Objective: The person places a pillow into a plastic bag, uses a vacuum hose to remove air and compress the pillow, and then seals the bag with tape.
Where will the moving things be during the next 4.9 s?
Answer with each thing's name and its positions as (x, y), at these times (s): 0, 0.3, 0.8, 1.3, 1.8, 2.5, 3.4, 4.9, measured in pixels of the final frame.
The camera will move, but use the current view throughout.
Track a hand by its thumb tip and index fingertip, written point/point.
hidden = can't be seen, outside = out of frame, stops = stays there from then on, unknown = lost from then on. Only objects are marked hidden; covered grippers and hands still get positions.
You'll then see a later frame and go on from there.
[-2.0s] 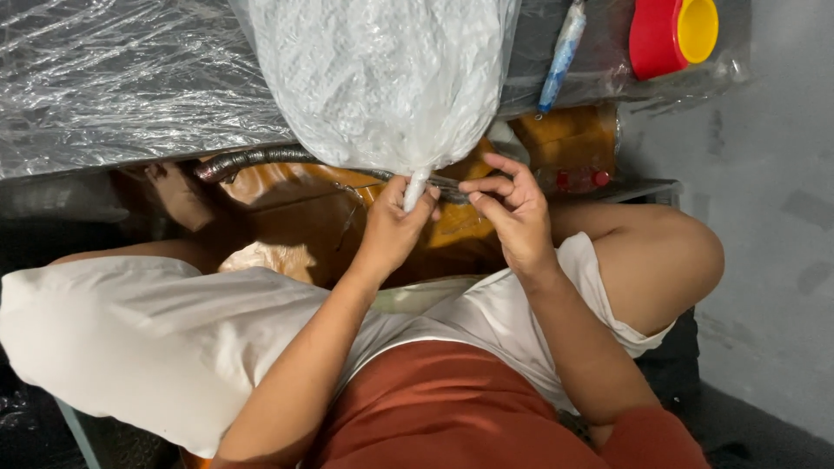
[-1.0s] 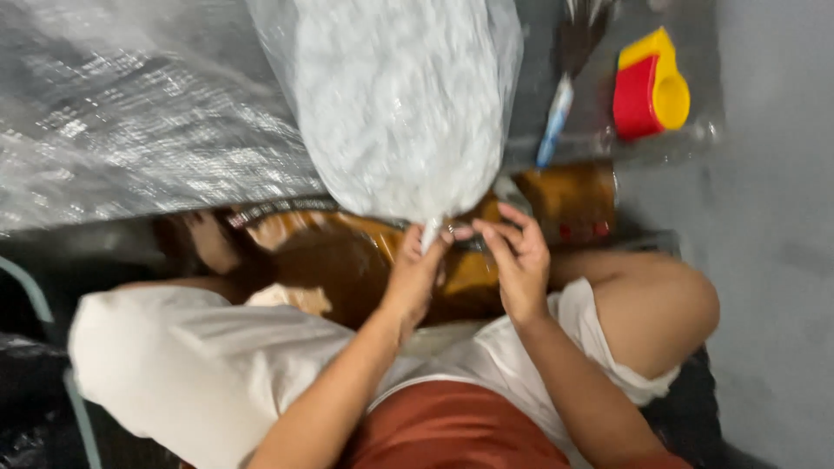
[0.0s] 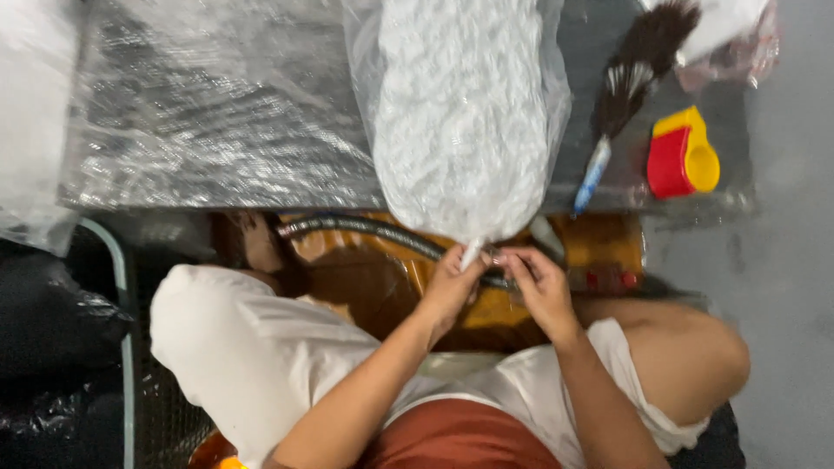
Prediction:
white pillow in clear plastic bag: (460, 102) (463, 151) (463, 157) (459, 154) (459, 152) (459, 148) (461, 144) (478, 100)
left hand: (490, 258)/(485, 258) (490, 256)/(486, 259) (489, 255)/(489, 267) (487, 254)/(483, 270) (488, 251)/(484, 268) (491, 246)/(498, 274) (477, 252)/(494, 248) (481, 263)/(480, 242)
right hand: (514, 258)/(505, 253) (507, 262)/(506, 259) (509, 258)/(517, 279) (509, 263)/(531, 288) (505, 263)/(510, 277) (482, 255)/(477, 255) (473, 258)/(468, 256) (493, 246)/(492, 223)

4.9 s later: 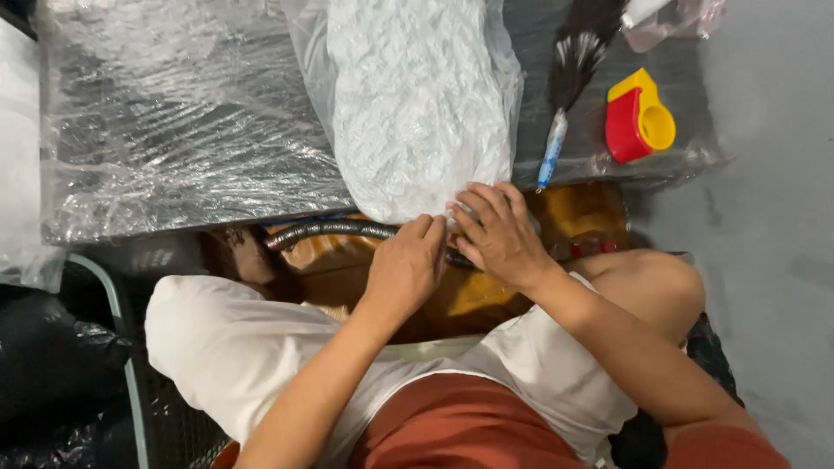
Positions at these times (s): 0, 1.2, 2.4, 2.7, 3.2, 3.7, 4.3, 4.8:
white pillow in clear plastic bag: (420, 94) (402, 28) (399, 12) (394, 5) (402, 37) (397, 72) (402, 47) (406, 39)
left hand: (446, 246)/(443, 227) (413, 134)/(426, 111) (421, 136)/(426, 52) (419, 132)/(418, 56) (434, 137)/(423, 77) (436, 143)/(411, 112) (408, 12)/(402, 54) (423, 127)/(408, 36)
right hand: (456, 229)/(450, 207) (430, 170)/(422, 129) (431, 100)/(418, 76) (422, 101)/(417, 21) (470, 140)/(445, 40) (449, 165)/(430, 86) (438, 83)/(411, 50) (432, 85)/(412, 41)

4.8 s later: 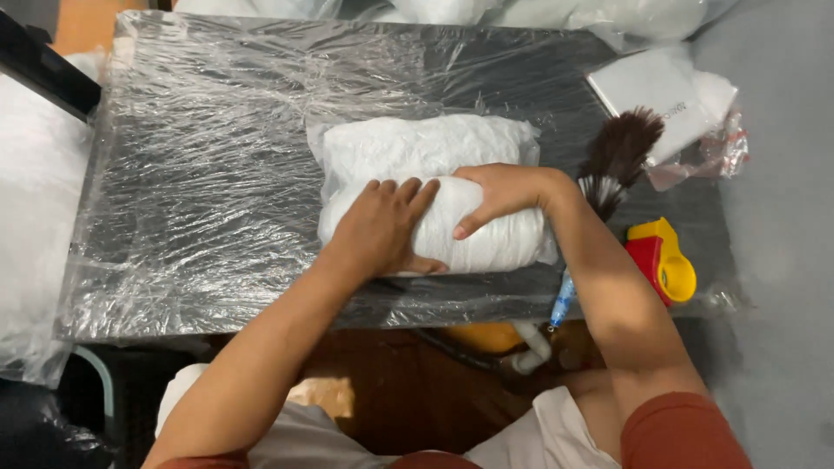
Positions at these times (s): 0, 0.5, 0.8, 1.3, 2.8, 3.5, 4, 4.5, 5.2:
white pillow in clear plastic bag: (433, 193) (432, 221) (433, 236) (438, 216) (435, 197) (448, 259) (450, 275) (444, 272) (452, 241)
left hand: (440, 275)/(435, 186) (442, 296)/(438, 217) (448, 302)/(440, 224) (441, 199)/(429, 172) (440, 156)/(415, 152) (459, 346)/(474, 213) (451, 351)/(456, 250) (441, 345)/(453, 263) (449, 307)/(460, 235)
right hand: (454, 248)/(438, 186) (465, 299)/(468, 210) (472, 310)/(470, 217) (437, 156)/(450, 149) (432, 128)/(450, 151) (467, 297)/(478, 260) (459, 275)/(482, 233) (463, 340)/(469, 250) (468, 296)/(471, 246)

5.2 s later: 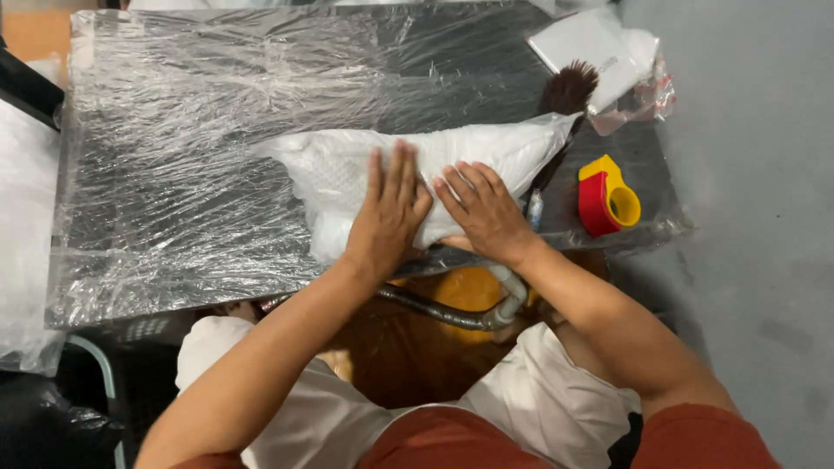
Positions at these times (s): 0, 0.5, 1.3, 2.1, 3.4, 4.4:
white pillow in clear plastic bag: (417, 186) (419, 165) (420, 170) (430, 174) (398, 184) (409, 186)
red and yellow tape dispenser: (606, 197) (606, 197) (606, 197) (611, 186) (453, 139) (442, 155)
left hand: (423, 250)/(423, 178) (421, 213)/(427, 164) (418, 218)/(444, 190) (420, 218)/(445, 191) (425, 220)/(443, 189) (410, 214)/(427, 184)
right hand: (438, 237)/(434, 185) (431, 214)/(433, 170) (447, 246)/(456, 189) (594, 208)/(616, 209) (464, 99)/(457, 111) (442, 111)/(438, 132)

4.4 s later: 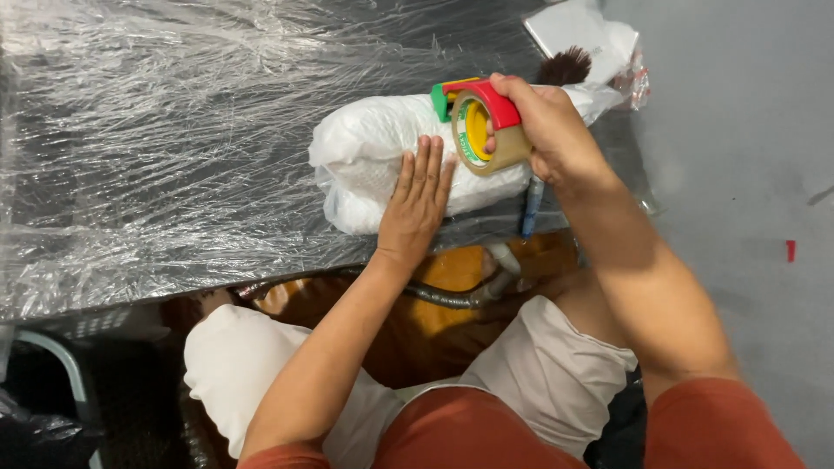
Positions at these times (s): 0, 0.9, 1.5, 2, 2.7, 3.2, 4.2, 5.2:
white pillow in clear plastic bag: (437, 156) (432, 136) (439, 144) (457, 153) (463, 165) (456, 166) (463, 159) (454, 153)
red and yellow tape dispenser: (485, 122) (482, 184) (487, 276) (483, 277) (485, 278) (495, 302) (600, 161) (600, 161)
left hand: (435, 186)/(456, 154) (424, 159)/(427, 122) (439, 204)/(438, 127) (444, 227)/(447, 151) (470, 232)/(458, 171) (467, 226)/(456, 165) (476, 222)/(457, 164) (461, 224)/(466, 144)
right hand: (491, 76)/(480, 99) (479, 184)/(475, 203) (493, 294)/(485, 295) (487, 293)/(480, 302) (481, 282)/(477, 294) (497, 298)/(498, 308) (633, 128)/(633, 120) (445, 106)/(438, 104)

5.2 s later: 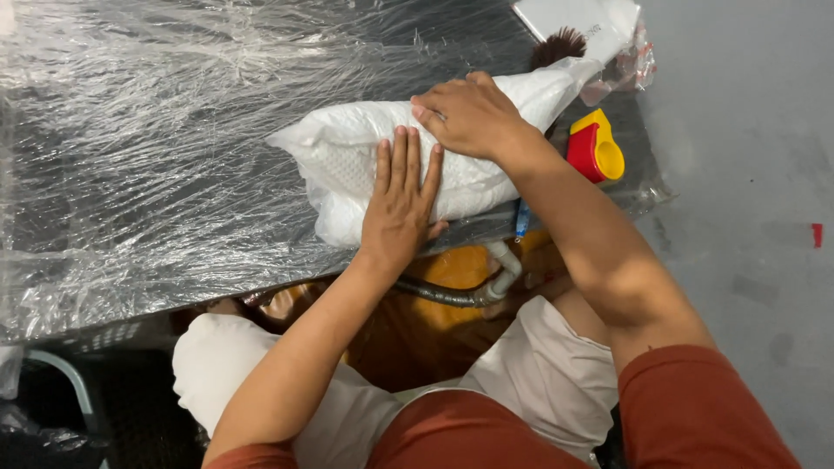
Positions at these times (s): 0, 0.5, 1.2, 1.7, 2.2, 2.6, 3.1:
white pillow in clear plastic bag: (430, 154) (419, 149) (446, 176) (428, 171) (419, 169) (414, 164) (407, 166)
left hand: (445, 225)/(440, 144) (444, 215)/(436, 140) (407, 221)/(337, 164) (364, 156)/(353, 174) (373, 137)/(357, 160) (366, 138)/(354, 159) (352, 144)/(349, 161)
right hand: (414, 107)/(412, 103) (409, 94)/(413, 100) (488, 140)/(481, 141) (468, 151)/(448, 174) (473, 162)/(465, 141) (457, 159)/(452, 139) (456, 154)/(450, 147)

